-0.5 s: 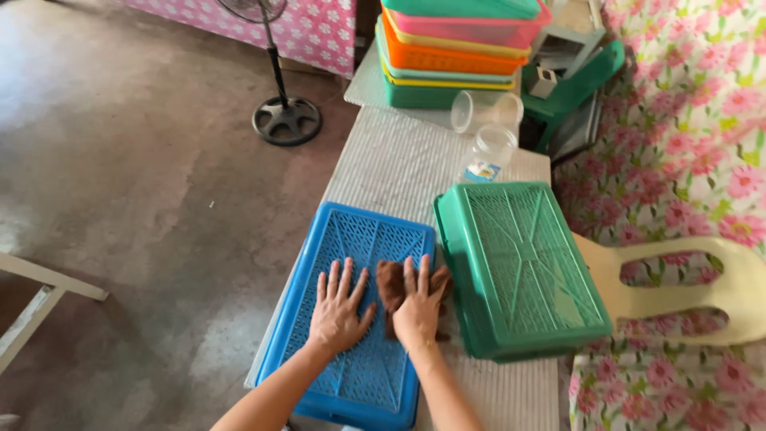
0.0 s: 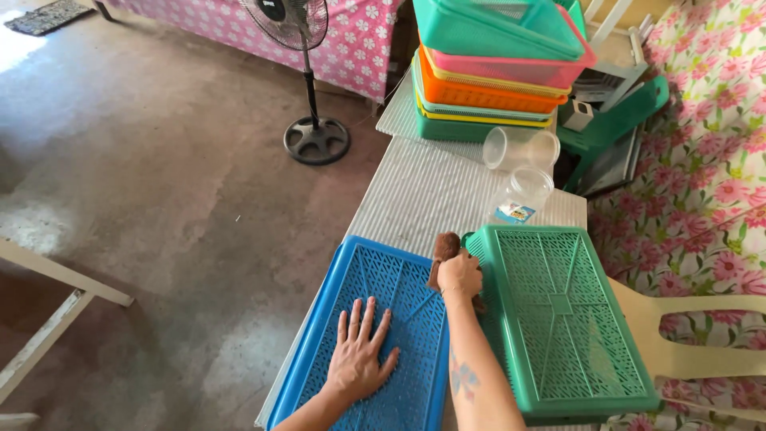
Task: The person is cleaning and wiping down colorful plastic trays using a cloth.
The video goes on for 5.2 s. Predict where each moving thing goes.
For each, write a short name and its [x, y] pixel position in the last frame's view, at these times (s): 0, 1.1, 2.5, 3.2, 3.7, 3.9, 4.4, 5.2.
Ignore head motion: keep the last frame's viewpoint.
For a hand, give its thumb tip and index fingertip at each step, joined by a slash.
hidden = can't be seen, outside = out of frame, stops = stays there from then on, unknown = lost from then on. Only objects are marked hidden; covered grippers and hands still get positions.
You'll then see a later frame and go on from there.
brown cloth: [449, 259] [412, 370] [437, 263] [436, 270] [419, 399] outside [420, 386] [417, 377]
left hand: [399, 351]/[389, 311] [385, 340]/[375, 303] [406, 349]/[407, 317] [407, 346]/[407, 314] [406, 342]/[406, 311] [407, 344]/[406, 313] [364, 327]/[356, 296] [332, 313]/[312, 328]
right hand: [447, 257]/[459, 256] [405, 399]/[399, 365] [435, 272]/[446, 251] [430, 287]/[447, 264] [391, 426]/[432, 389] outside/[420, 413] [405, 418]/[415, 374] [408, 419]/[415, 369]

